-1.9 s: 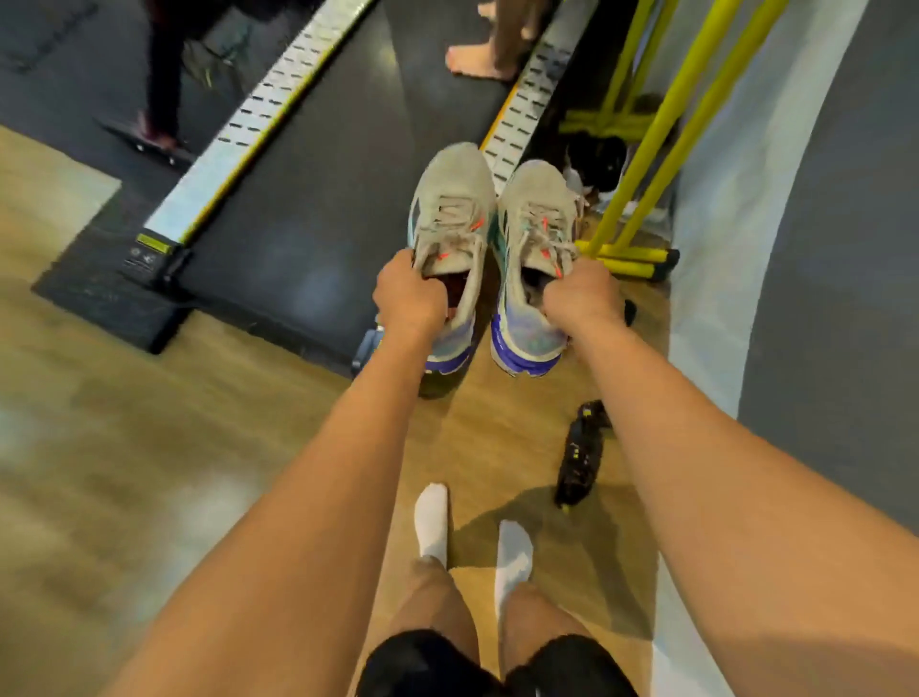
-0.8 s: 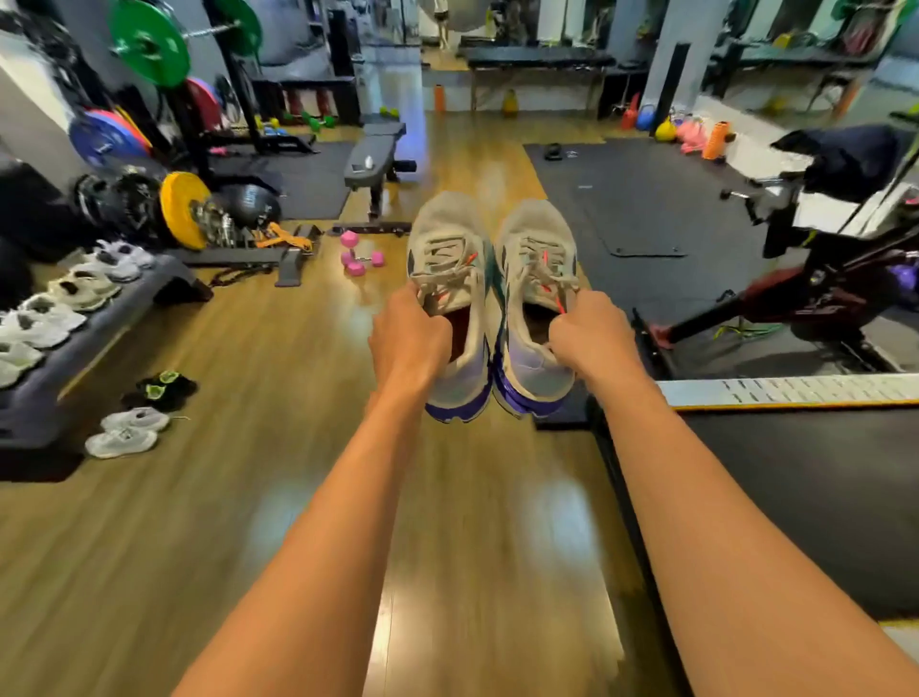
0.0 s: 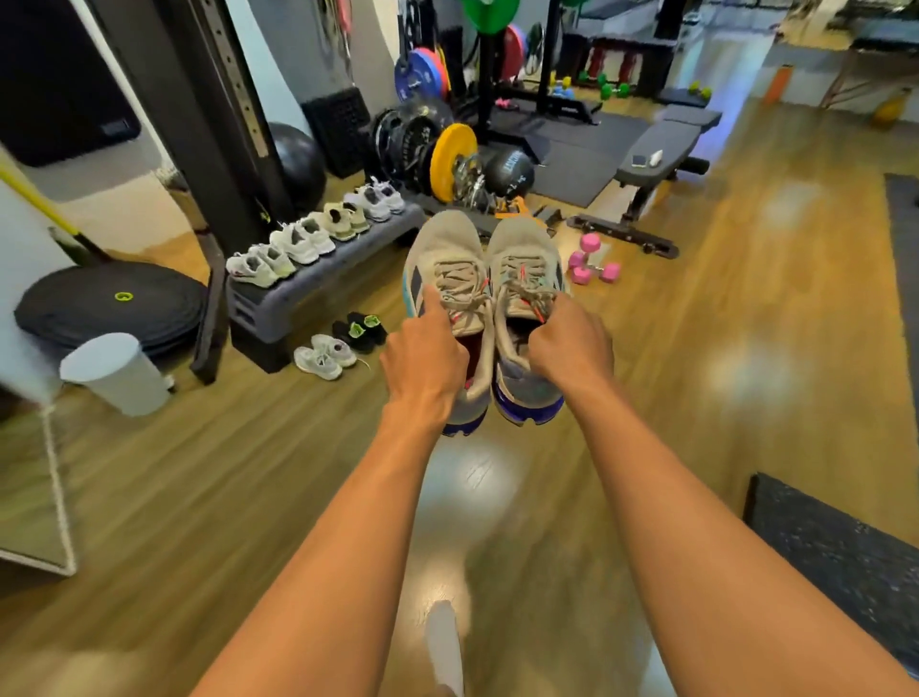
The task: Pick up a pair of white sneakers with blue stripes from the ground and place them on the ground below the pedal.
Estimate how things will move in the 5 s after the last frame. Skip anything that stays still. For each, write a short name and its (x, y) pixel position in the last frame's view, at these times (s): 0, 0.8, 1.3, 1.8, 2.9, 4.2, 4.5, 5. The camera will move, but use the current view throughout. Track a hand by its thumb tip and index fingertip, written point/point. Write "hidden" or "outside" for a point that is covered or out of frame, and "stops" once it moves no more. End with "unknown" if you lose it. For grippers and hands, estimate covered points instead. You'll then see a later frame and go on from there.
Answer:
white sneaker with blue stripes: (451, 319) (409, 199) (396, 183) (396, 198) (388, 302) stops
white sneaker with blue stripes: (526, 318) (448, 195) (424, 178) (414, 188) (400, 291) stops
left hand: (435, 335)/(424, 271) (403, 202)/(396, 191) (393, 187)/(384, 181) (396, 201)/(391, 194) (386, 303)/(381, 298) (384, 310)/(374, 304) (383, 309)/(372, 304) (391, 302)/(381, 300)
right hand: (553, 327)/(550, 312) (459, 193)/(461, 191) (434, 179)/(436, 179) (417, 188)/(412, 182) (402, 290)/(396, 289) (400, 298)/(399, 294) (401, 296)/(400, 293) (398, 293)/(393, 289)

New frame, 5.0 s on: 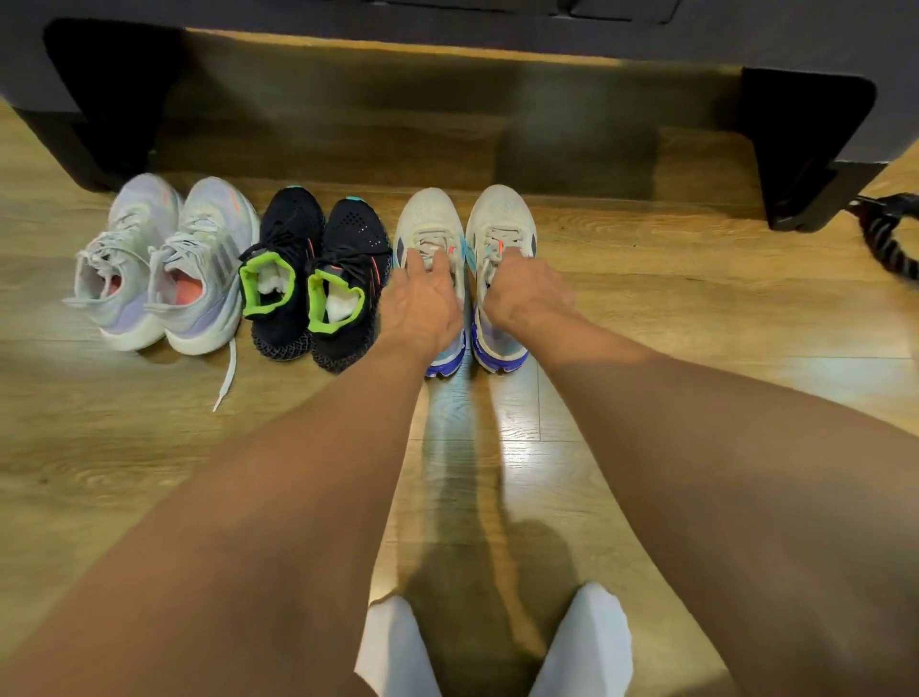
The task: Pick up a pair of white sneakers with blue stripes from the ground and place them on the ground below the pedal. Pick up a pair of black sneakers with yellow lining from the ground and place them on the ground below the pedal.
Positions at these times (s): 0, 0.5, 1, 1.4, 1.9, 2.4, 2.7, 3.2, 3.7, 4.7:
white sneaker with blue stripes: (501, 277) (509, 300) (509, 300) (509, 300) hidden hidden hidden hidden hidden hidden

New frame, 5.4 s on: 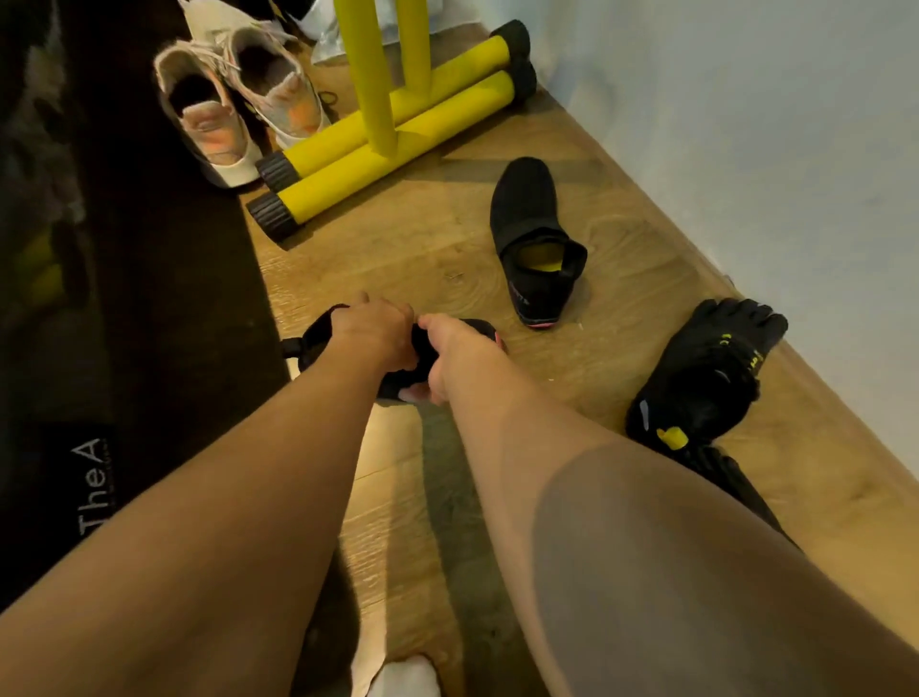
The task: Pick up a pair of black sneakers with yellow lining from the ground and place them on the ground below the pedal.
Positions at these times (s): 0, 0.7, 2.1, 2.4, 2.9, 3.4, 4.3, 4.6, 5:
black sneaker with yellow lining: (534, 241) (534, 241) (557, 216) (545, 233) (455, 210) (490, 301) (498, 323) (492, 328) hidden
black sneaker with yellow lining: (399, 355) (491, 336) (675, 250) (653, 296) (612, 320) (591, 330) (564, 342) (611, 341) hidden
left hand: (410, 356)/(396, 323) (487, 293)/(485, 304) (601, 258)/(589, 246) (596, 235)/(524, 226) (430, 241)/(453, 236) (455, 269)/(487, 268) (485, 331)/(478, 330) (483, 344)/(476, 320) unknown
right hand: (404, 327)/(403, 345) (467, 273)/(497, 301) (689, 167)/(697, 153) (681, 205)/(676, 200) (609, 252)/(636, 255) (570, 276)/(576, 268) (581, 367)/(574, 339) (657, 376)/(648, 357) unknown

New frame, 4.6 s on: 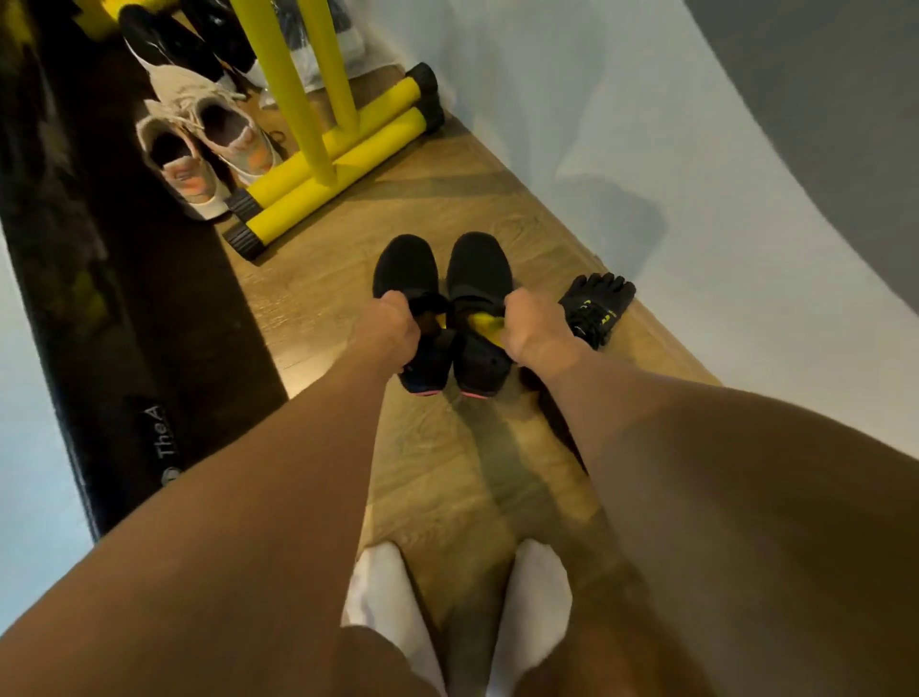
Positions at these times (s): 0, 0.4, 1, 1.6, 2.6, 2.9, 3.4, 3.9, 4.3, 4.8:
black sneaker with yellow lining: (480, 313) outside hidden hidden hidden hidden hidden hidden hidden hidden

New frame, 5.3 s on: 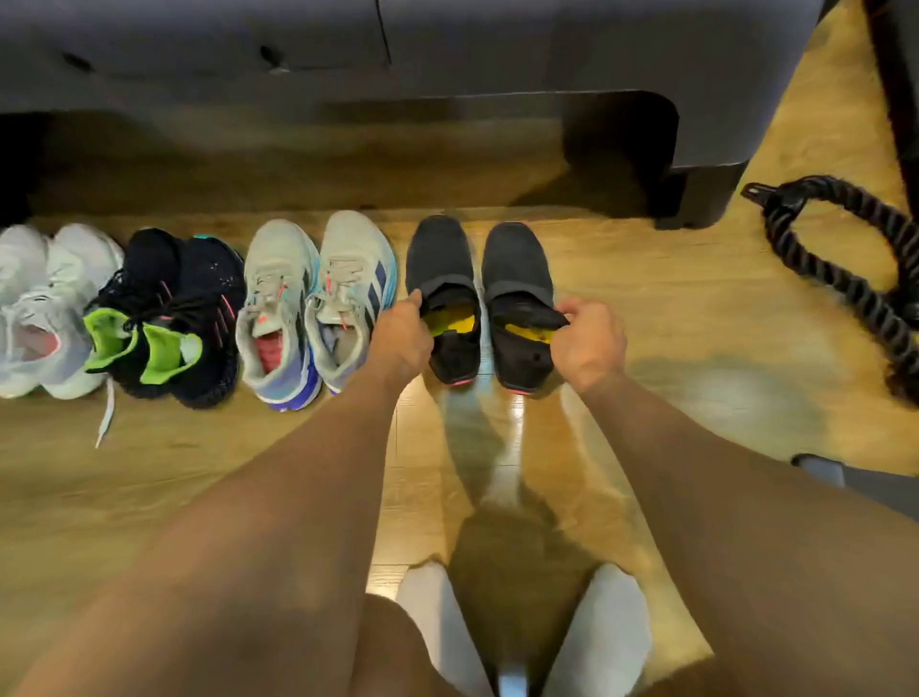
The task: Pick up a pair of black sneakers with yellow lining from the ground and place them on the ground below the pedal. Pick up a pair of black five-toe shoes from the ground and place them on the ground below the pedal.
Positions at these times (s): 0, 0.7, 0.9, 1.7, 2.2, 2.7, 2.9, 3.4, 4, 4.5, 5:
black sneaker with yellow lining: (445, 300) (424, 300) (421, 308) (421, 308) hidden hidden hidden hidden hidden hidden hidden
black sneaker with yellow lining: (520, 308) (487, 299) (493, 304) (493, 304) hidden hidden hidden hidden hidden hidden hidden
left hand: (409, 322)/(413, 291) (421, 352)/(398, 314) (323, 278)/(294, 266) unknown
right hand: (580, 333)/(561, 302) (498, 328)/(502, 292) (354, 242)/(400, 208) unknown

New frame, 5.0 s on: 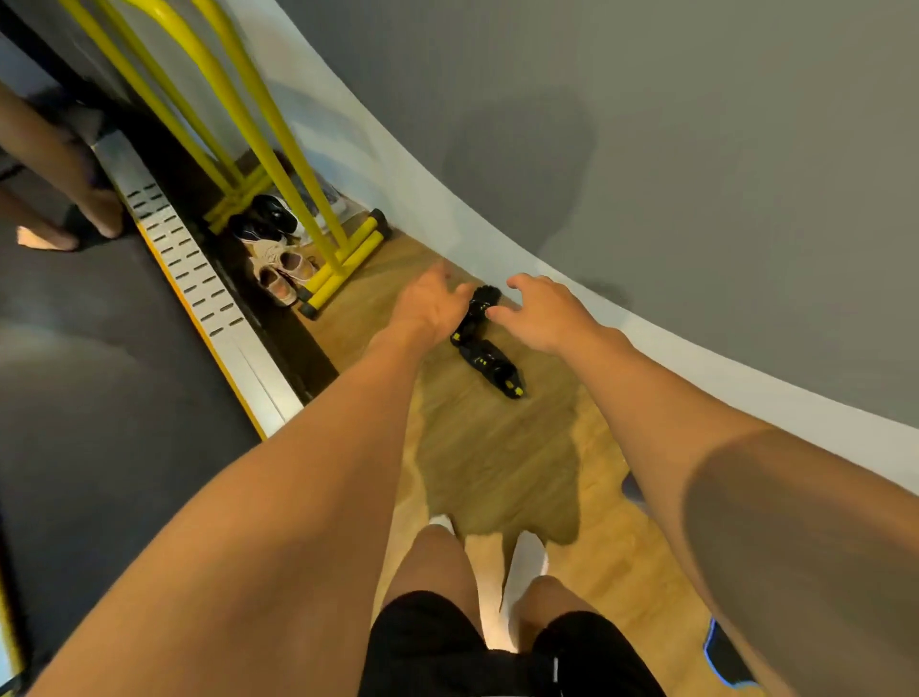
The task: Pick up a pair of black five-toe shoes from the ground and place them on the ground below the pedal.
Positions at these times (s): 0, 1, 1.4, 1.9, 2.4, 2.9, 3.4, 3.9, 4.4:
black five-toe shoe: (475, 315) (475, 315) (475, 315) (475, 315) (475, 315) (479, 312) (459, 314) (473, 335) (478, 344)
black five-toe shoe: (492, 366) (497, 371) (490, 368) (525, 360) (507, 345) (491, 351) (500, 349) stops
left hand: (466, 281)/(448, 269) (481, 352)/(467, 351) (479, 348)/(465, 354) (525, 329)/(525, 325) (496, 330)/(497, 331) (475, 327)/(472, 304) (455, 323)/(461, 321) (475, 340)/(473, 319) (476, 348)/(473, 331)
right hand: (491, 305)/(510, 279) (478, 367)/(491, 354) (488, 363)/(495, 346) (525, 351)/(522, 353) (503, 332)/(513, 329) (483, 336)/(511, 328) (493, 336)/(508, 334) (497, 333)/(517, 329) (507, 358)/(513, 345)

